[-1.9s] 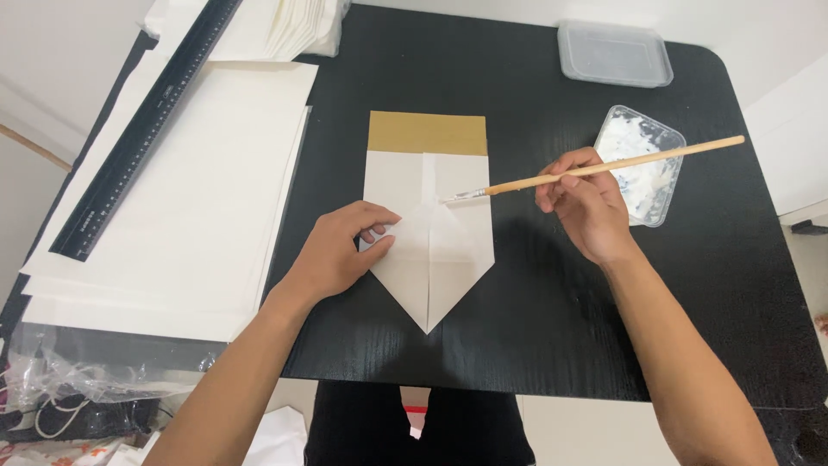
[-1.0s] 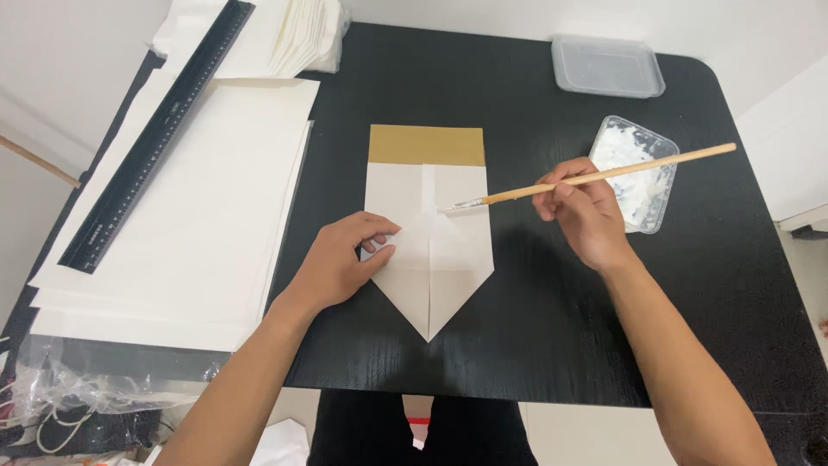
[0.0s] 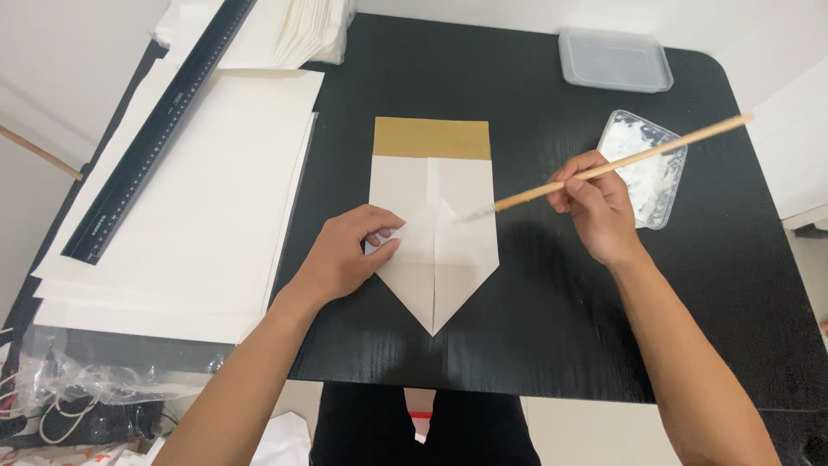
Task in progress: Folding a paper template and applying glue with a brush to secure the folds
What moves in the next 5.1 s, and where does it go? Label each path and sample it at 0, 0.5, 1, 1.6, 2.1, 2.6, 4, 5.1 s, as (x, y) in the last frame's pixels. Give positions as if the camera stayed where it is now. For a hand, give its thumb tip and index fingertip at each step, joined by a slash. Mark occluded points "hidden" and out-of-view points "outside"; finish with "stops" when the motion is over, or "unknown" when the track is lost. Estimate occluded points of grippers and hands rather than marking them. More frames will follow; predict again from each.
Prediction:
wooden-handled glue brush: (604, 168) (606, 169) (687, 146) (756, 151) (770, 144) (761, 142) (626, 169) (600, 176)
right hand: (567, 178)/(560, 178) (564, 178)/(557, 179) (657, 139)/(654, 147) (699, 144)/(696, 144) (714, 139)/(707, 143) (708, 137)/(703, 141) (580, 175)/(579, 171) (552, 184)/(549, 182)

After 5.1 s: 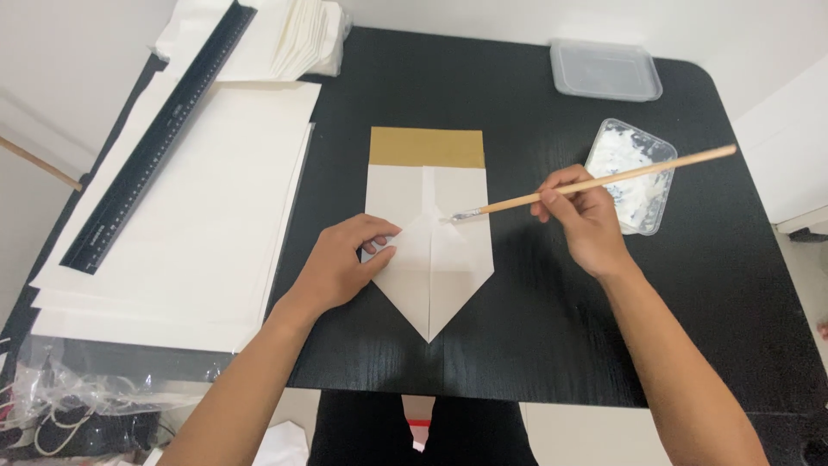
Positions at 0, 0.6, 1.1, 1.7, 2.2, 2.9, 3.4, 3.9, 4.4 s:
wooden-handled glue brush: (591, 184) (613, 178) (617, 177) (617, 184) (623, 181) (741, 153) (638, 227) (624, 232) (624, 232)
right hand: (544, 191)/(541, 190) (558, 190)/(556, 191) (559, 190)/(556, 192) (569, 189)/(563, 192) (562, 195)/(559, 197) (766, 166)/(771, 162) (617, 222)/(625, 199) (605, 214)/(612, 167) (462, 250)/(456, 228)

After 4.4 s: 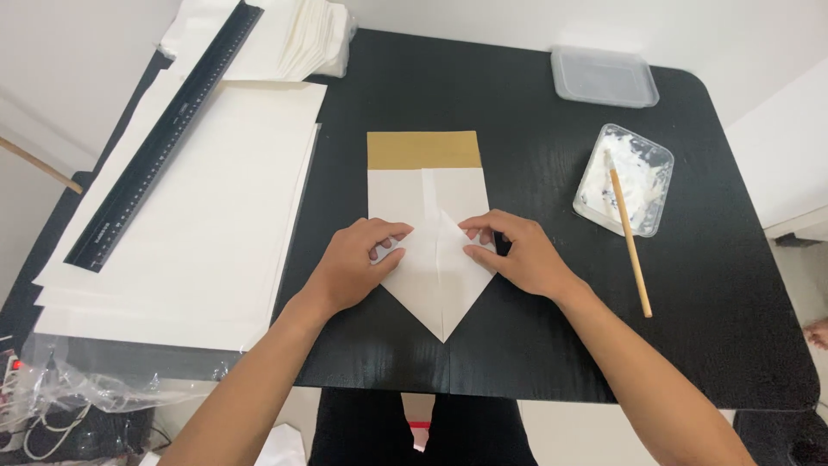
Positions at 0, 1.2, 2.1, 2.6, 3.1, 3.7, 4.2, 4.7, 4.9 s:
left hand: (400, 251)/(408, 233) (407, 265)/(420, 274) (406, 262)/(410, 269) (421, 281)/(423, 285) (422, 282)/(424, 284) (422, 283)/(422, 287) (418, 281)/(423, 289) (411, 272)/(413, 276) (417, 281)/(421, 284)
right hand: (467, 251)/(461, 229) (465, 267)/(455, 268) (459, 284)/(447, 282) (467, 279)/(456, 275) (456, 289)/(448, 288) (460, 284)/(450, 282) (460, 288)/(449, 286) (461, 286)/(449, 286) (465, 280)/(453, 277)

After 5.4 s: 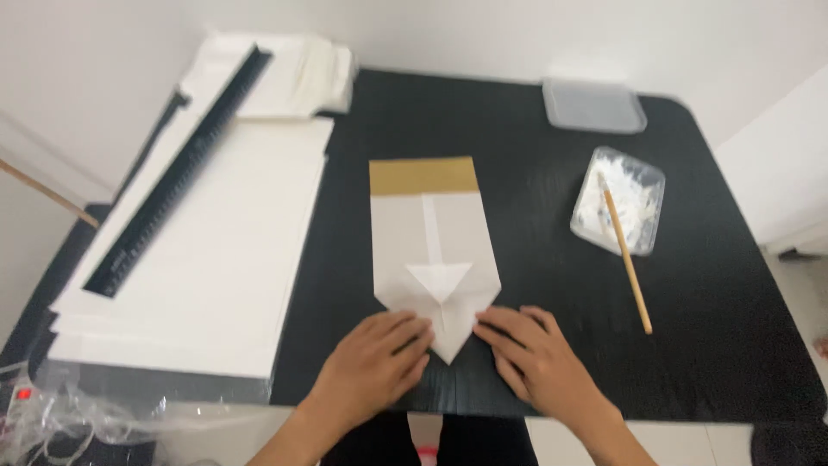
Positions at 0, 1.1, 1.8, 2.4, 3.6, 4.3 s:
white folded paper template with mustard band: (433, 250) (432, 248) (432, 260) (439, 302) (439, 308) (434, 296)
left hand: (428, 355)/(432, 334) (423, 353)/(424, 340) (440, 392)/(449, 368) (451, 414)/(457, 411) (442, 414)/(452, 386) (464, 418)/(468, 403)
right hand: (495, 348)/(474, 329) (485, 342)/(470, 328) (462, 394)/(449, 368) (453, 433)/(457, 425) (475, 415)/(476, 388) (475, 418)/(476, 379)

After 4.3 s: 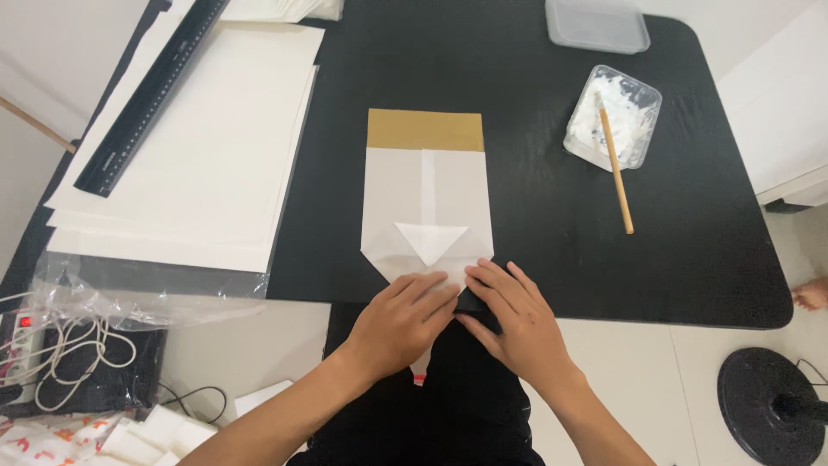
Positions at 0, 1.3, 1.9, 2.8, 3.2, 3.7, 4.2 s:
white folded paper template with mustard band: (427, 203) (429, 231) (437, 221) (437, 224) (438, 221) stops
left hand: (452, 313)/(456, 301) (408, 324)/(415, 316) (427, 334)/(438, 325) (460, 326)/(455, 324) (432, 327)/(433, 316) (409, 312)/(421, 307) (417, 297)/(410, 300)
right hand: (462, 318)/(465, 281) (471, 316)/(472, 315) (466, 317)/(464, 313) (471, 315)/(468, 309) (471, 312)/(470, 310) (476, 315)/(474, 309) (476, 308)/(477, 302)

